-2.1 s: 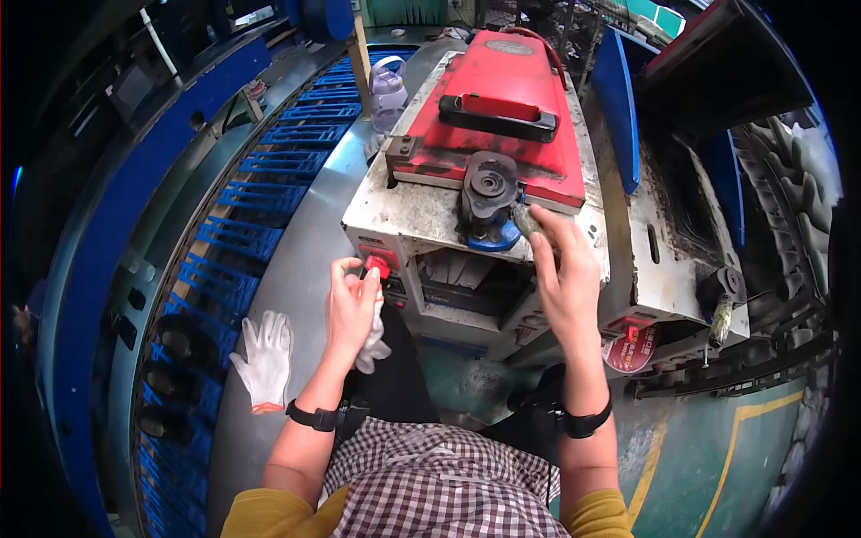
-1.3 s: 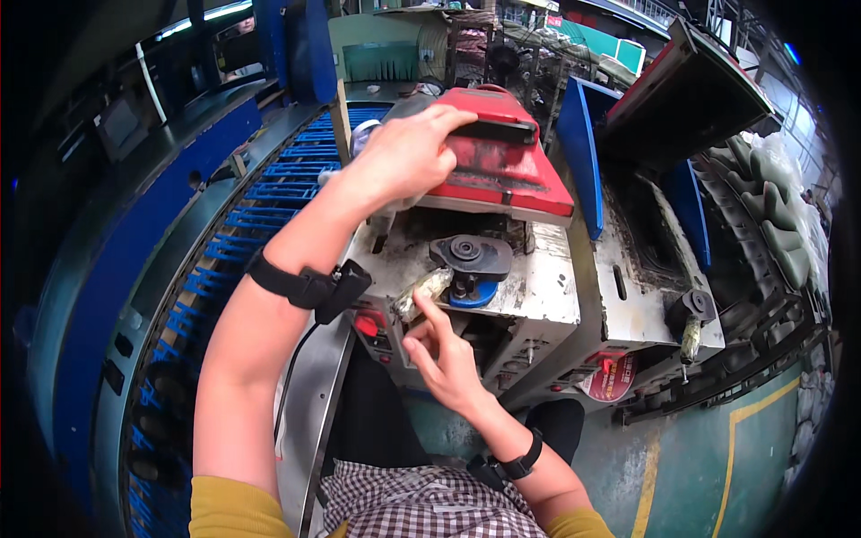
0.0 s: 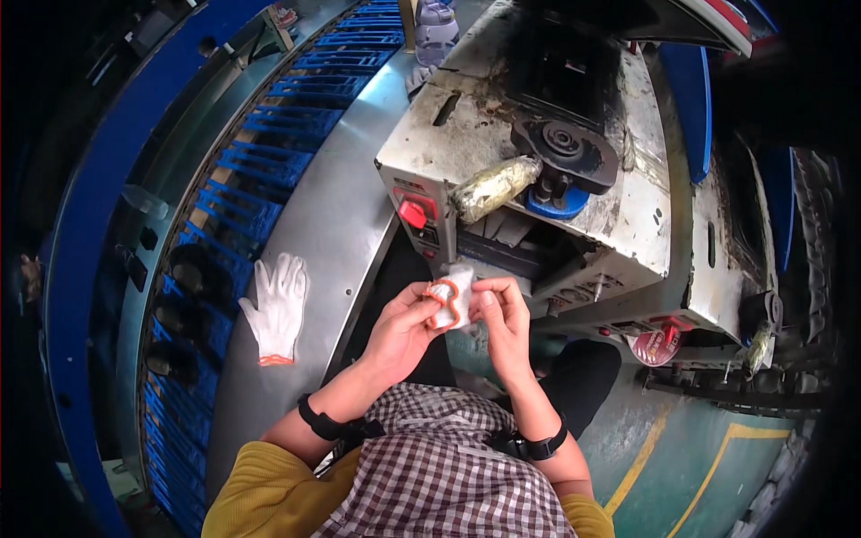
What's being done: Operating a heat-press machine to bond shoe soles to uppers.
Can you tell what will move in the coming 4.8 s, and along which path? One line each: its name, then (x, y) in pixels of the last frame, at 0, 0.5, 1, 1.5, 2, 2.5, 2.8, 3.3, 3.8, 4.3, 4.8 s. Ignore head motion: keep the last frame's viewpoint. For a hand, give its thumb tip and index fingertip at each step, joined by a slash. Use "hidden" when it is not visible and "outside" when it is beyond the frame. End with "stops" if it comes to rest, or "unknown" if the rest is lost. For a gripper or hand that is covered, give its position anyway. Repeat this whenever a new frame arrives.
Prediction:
white glove with orange cuff: (452, 299) (453, 299) (456, 312) (470, 289) (485, 300) (521, 300) (525, 305) (530, 318) (497, 334) (504, 325) hidden
left hand: (432, 301)/(436, 290) (453, 323)/(454, 314) (452, 309)/(449, 306) (487, 337)/(483, 334) (528, 351)/(525, 344) (518, 348)/(518, 340) (503, 328)/(500, 309) (502, 377)/(489, 379) (486, 368)/(505, 351) (491, 363)/(501, 349) (269, 348)/(256, 356)
right hand: (475, 296)/(475, 286) (456, 328)/(472, 295) (476, 325)/(478, 308) (494, 318)/(482, 297) (505, 308)/(479, 284) (491, 276)/(490, 259) (538, 276)/(532, 272) (544, 285)/(545, 265) (475, 338)/(475, 318) (483, 320)/(484, 309) (532, 313)/(528, 323)

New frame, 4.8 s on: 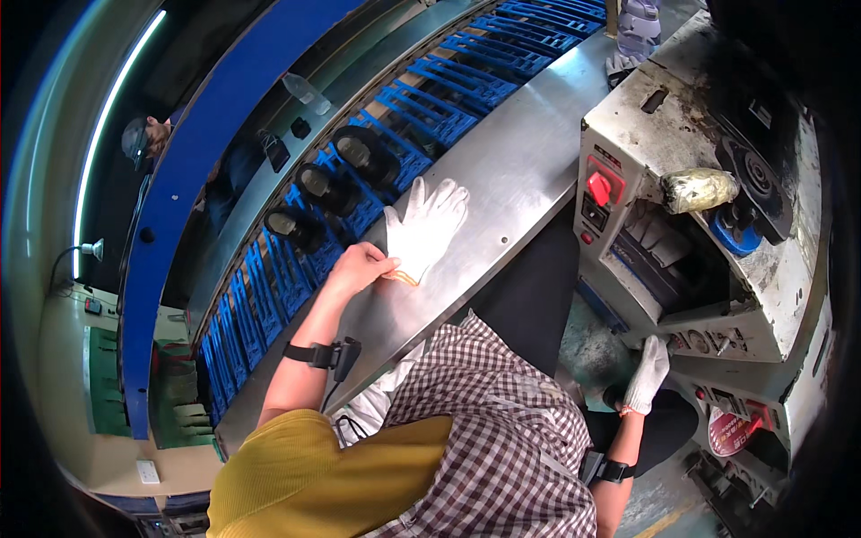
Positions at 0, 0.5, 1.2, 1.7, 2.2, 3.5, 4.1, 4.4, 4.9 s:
black shoe: (365, 155) (365, 155) (365, 155) (365, 155) (365, 155) (365, 155) (378, 137) (405, 112) hidden
white glove with orange cuff: (424, 231) (515, 240) (598, 283) (605, 237) (595, 234) hidden hidden hidden hidden
left hand: (395, 261)/(377, 263) (510, 243)/(505, 240) (567, 255)/(579, 247) (575, 243)/(586, 242) (612, 207)/(644, 241) (423, 123)/(376, 115) (369, 139)/(379, 139) (365, 130)/(395, 121) (631, 27)/(677, 46)
right hand: (652, 338)/(643, 346) (527, 302)/(548, 270) (640, 291)/(625, 280) (586, 287)/(598, 275) (535, 283)/(543, 272) (588, 329)/(591, 314) (611, 334)/(613, 321) (600, 297)/(600, 247) (762, 57)/(723, 84)

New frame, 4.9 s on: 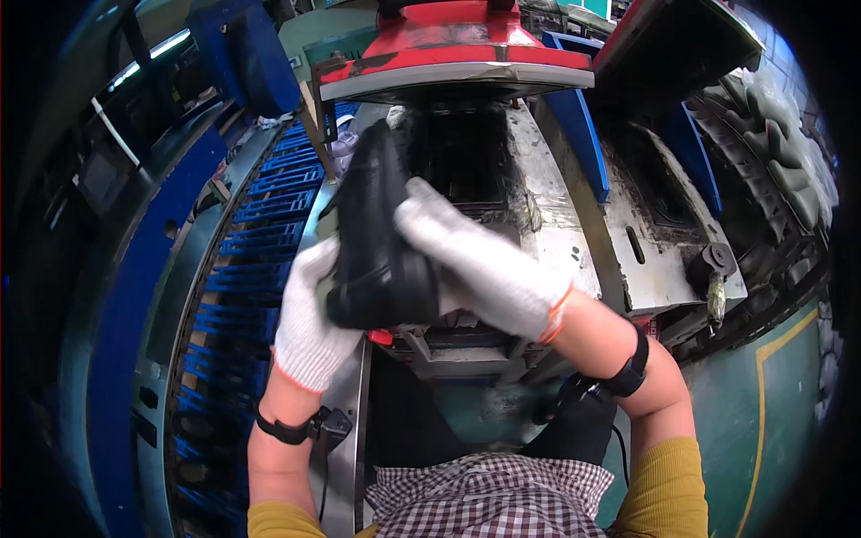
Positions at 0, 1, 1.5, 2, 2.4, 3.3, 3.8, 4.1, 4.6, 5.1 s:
red press lid with grey label: (455, 56) (455, 57) (476, 122) (470, 143) (476, 139) (469, 152) (481, 126) (483, 112) (458, 97) (466, 106)
taped locking lever with blue base: (435, 301) (435, 301) (435, 301) (448, 304) (509, 273) (441, 313) (434, 301) stops
black shoe: (377, 229) (458, 129) hidden hidden hidden hidden hidden hidden hidden hidden
left hand: (326, 238)/(364, 216) (438, 5)/outside (506, 86)/(477, 95) (506, 197)/(479, 202) (484, 199)/(464, 201) (510, 192)/(490, 181) (493, 97)/(480, 77) (502, 83)/(486, 58) (470, 61)/(456, 53) (459, 64)/(446, 59)
right hand: (407, 209)/(412, 205) (436, 161)/(464, 133) (426, 368)/(411, 352) (447, 308)/(411, 312) (542, 284)/(527, 263) (431, 346)/(447, 272) (397, 339)/(379, 353) (389, 335)/(377, 343) (578, 360)/(561, 367) (617, 330)/(627, 344)

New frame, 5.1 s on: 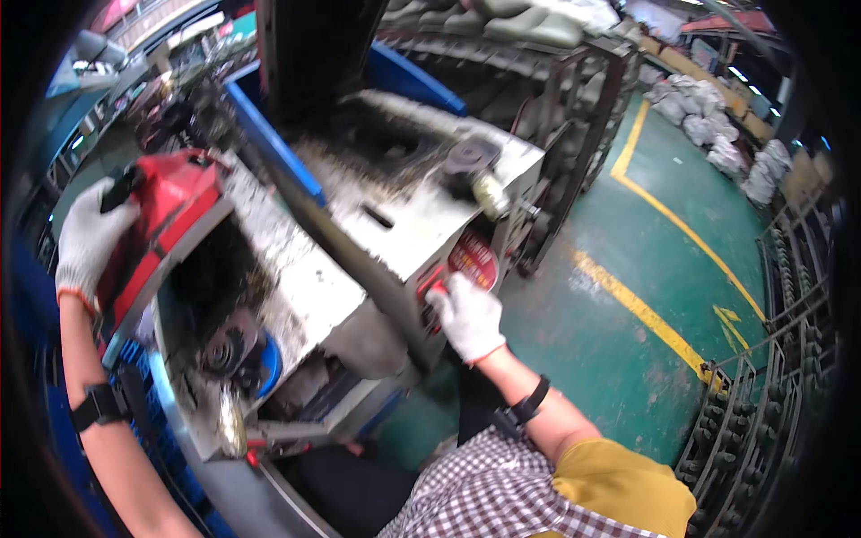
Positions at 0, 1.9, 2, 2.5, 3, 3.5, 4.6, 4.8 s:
red press lid with grey label: (161, 229) (188, 218) (188, 216) (189, 214) (185, 221) (200, 234) (215, 239) (207, 253)
taped locking lever with blue base: (231, 420) (231, 420) (231, 420) (231, 420) (231, 420) (235, 414) (299, 317) (286, 316)
left hand: (130, 203)/(123, 205) (167, 248)/(153, 237) (168, 248)/(154, 236) (168, 248)/(155, 237) (173, 248)/(156, 238) (207, 270)/(186, 268) (247, 341)/(206, 289) (221, 471)/(188, 457)
right hand: (433, 292)/(455, 293) (396, 384)/(402, 397) (396, 384)/(402, 397) (395, 384)/(400, 395) (392, 394)/(395, 404) (270, 399)/(255, 418) (338, 304)/(331, 278) (311, 288)/(302, 278)

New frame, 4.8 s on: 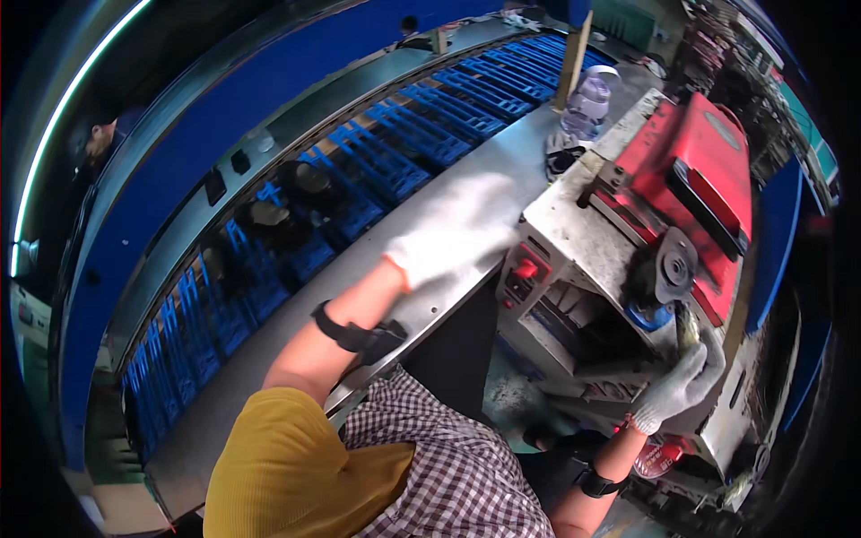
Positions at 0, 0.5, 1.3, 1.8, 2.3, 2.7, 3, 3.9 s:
taped locking lever with blue base: (687, 330) (683, 346) (680, 339) (691, 346) stops
black shoe: (312, 186) (305, 184) (333, 189) (563, 194) hidden (817, 360) (818, 365) hidden
left hand: (502, 233)/(499, 184) (327, 164)/(317, 187) (327, 176)/(338, 181) (406, 209)/(496, 174) (825, 288)/(810, 206) unknown
right hand: (702, 347)/(705, 332) (695, 363)/(702, 351) (685, 355)/(694, 342) (604, 384)/(673, 339) (796, 409)/(796, 362) (772, 365)/(792, 337) (767, 371)/(789, 341) (720, 473)/(741, 462)

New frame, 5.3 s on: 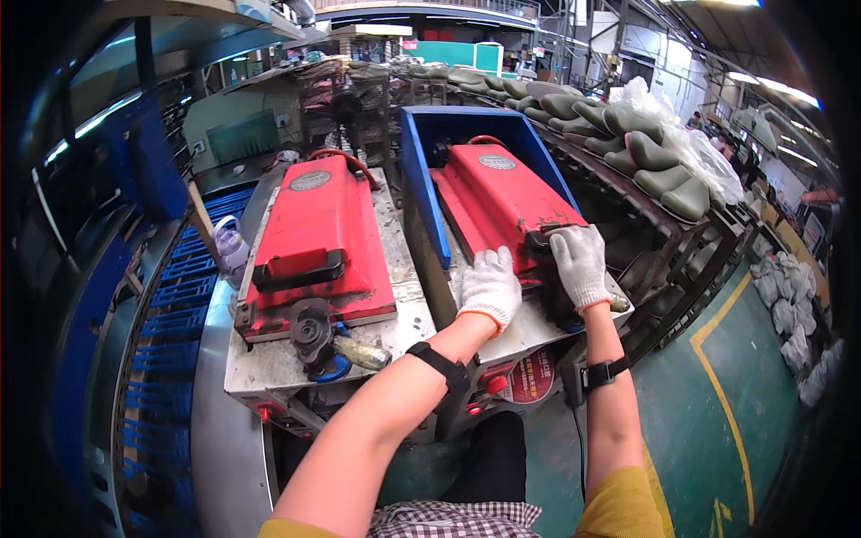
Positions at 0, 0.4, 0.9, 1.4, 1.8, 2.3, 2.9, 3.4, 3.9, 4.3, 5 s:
red press lid with white label: (509, 202) (512, 202) (494, 212) (490, 216) (485, 220) (499, 221) stops
taped locking lever with dark cam: (615, 296) (615, 296) (615, 296) (615, 296) (615, 296) (615, 296) (615, 296) (618, 298) (600, 313) (601, 310) (598, 316)
left hand: (507, 280)/(501, 252) (371, 256)/(359, 247) (347, 283)/(332, 282) (354, 294)/(343, 295) (322, 321)/(306, 319) (309, 316)/(285, 326) (311, 317)/(292, 323) (319, 321)/(309, 318) (331, 316)/(315, 322) (335, 316)/(311, 324) (335, 321)/(321, 326)
right hand: (559, 238)/(561, 233) (578, 226)/(576, 220) (542, 232)/(543, 219) unknown

